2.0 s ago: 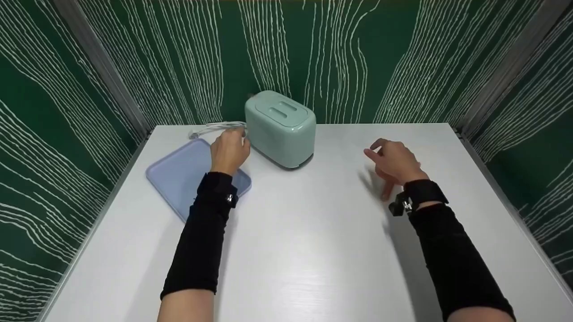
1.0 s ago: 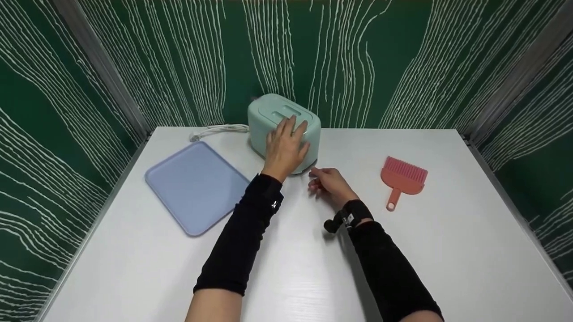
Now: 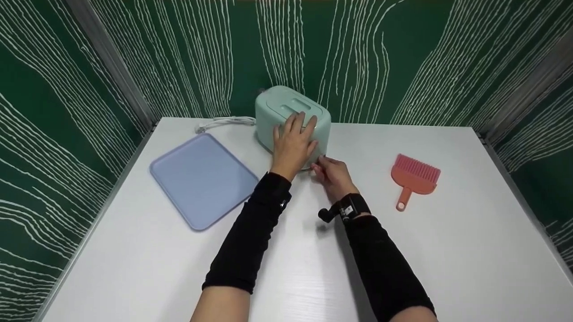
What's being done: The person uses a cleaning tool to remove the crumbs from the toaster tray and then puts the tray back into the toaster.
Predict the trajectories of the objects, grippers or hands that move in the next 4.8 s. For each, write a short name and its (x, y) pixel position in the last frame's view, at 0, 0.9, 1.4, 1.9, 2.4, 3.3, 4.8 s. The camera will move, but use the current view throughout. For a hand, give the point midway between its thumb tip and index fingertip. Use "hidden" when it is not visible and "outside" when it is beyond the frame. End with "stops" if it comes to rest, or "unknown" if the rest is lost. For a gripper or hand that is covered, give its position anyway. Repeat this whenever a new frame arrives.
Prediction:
right hand: (329, 156) (327, 161) (328, 162) (328, 164) (330, 165) (334, 164) (337, 170)

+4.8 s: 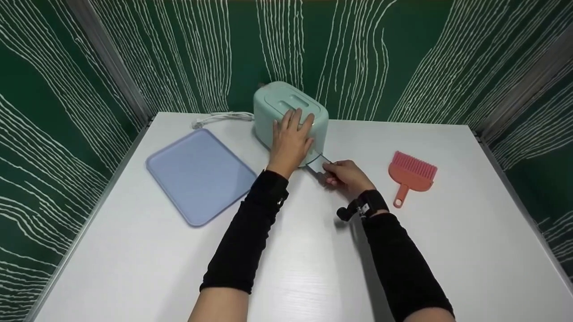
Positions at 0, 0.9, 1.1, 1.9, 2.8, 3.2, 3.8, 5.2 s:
metal crumb tray: (320, 165) (326, 168) (326, 168) (331, 172) (333, 174) (335, 175) (340, 175) (346, 170)
right hand: (335, 167) (346, 173) (348, 174) (355, 180) (361, 183) (364, 185) (368, 186) (370, 179)

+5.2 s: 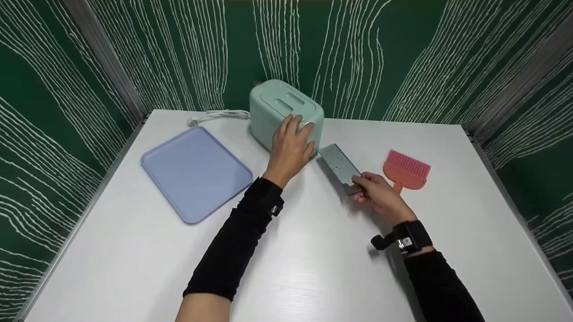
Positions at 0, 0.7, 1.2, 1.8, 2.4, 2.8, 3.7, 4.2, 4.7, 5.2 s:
metal crumb tray: (341, 168) (342, 164) (339, 161) (336, 159) (335, 158) (335, 158) (334, 164) (330, 164) stops
left hand: (324, 131) (339, 152) (343, 159) (350, 164) (350, 163) (348, 163) (347, 171) (343, 171) stops
right hand: (365, 177) (362, 173) (357, 170) (353, 171) (351, 172) (351, 169) (383, 172) (400, 191) (415, 197) (416, 200)

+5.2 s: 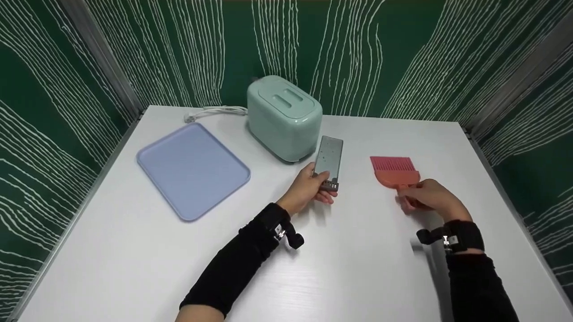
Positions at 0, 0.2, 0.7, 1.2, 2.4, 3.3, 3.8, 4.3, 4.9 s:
metal crumb tray: (329, 163) (326, 162) (327, 163) (319, 162) (291, 167) (251, 165) (228, 170) (211, 184) (202, 187)
pink and orange hand brush: (397, 174) (399, 173) (394, 172) (396, 158) (368, 140) (307, 143) (252, 149) (226, 158) (216, 162)
left hand: (341, 169) (339, 169) (338, 170) (330, 168) (298, 174) (258, 170) (240, 172) (219, 170) (217, 178)
right hand: (414, 197) (414, 196) (420, 189) (418, 178) (391, 163) (339, 161) (285, 164) (261, 170) (252, 174)

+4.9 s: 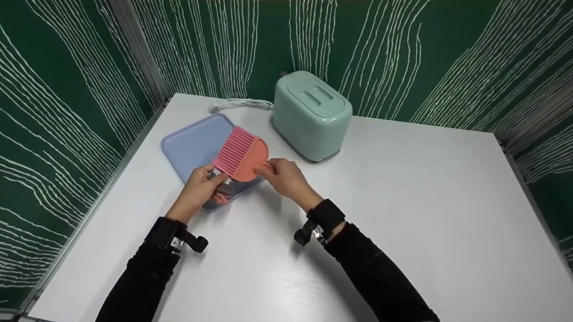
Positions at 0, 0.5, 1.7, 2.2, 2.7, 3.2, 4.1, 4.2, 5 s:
metal crumb tray: (225, 179) (221, 179) (217, 165) (218, 166) (219, 164) (222, 168) (227, 160) stops
pink and orange hand brush: (243, 156) (241, 157) (255, 155) (262, 153) (267, 147) (255, 150) (269, 149) stops
left hand: (240, 171) (234, 169) (224, 169) (218, 176) (217, 176) (226, 178) (226, 177) (225, 177) (220, 173)
right hand: (276, 171) (273, 172) (284, 170) (290, 168) (293, 165) (284, 168) (295, 167) stops

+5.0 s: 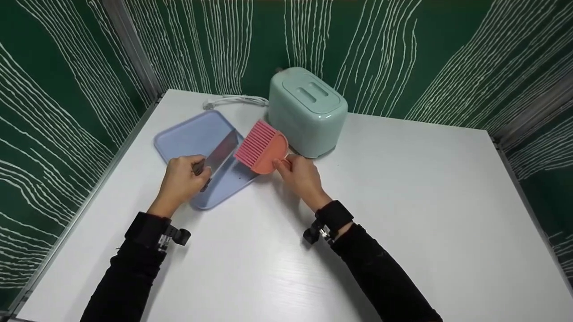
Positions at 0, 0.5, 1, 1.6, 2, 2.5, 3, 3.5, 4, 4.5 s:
metal crumb tray: (219, 155) (220, 159) (225, 154) (221, 149) (227, 153) (229, 156) (228, 157) (227, 156) (230, 159) (226, 157)
pink and orange hand brush: (263, 149) (255, 146) (266, 149) (254, 170) (243, 185) (244, 181) (248, 177) stops
left hand: (214, 170) (225, 170) (221, 174) (221, 166) (227, 166) (226, 169) (220, 175) (218, 174) (220, 178) (216, 175)
right hand: (293, 165) (285, 166) (292, 167) (287, 181) (277, 191) (279, 189) (283, 186) stops

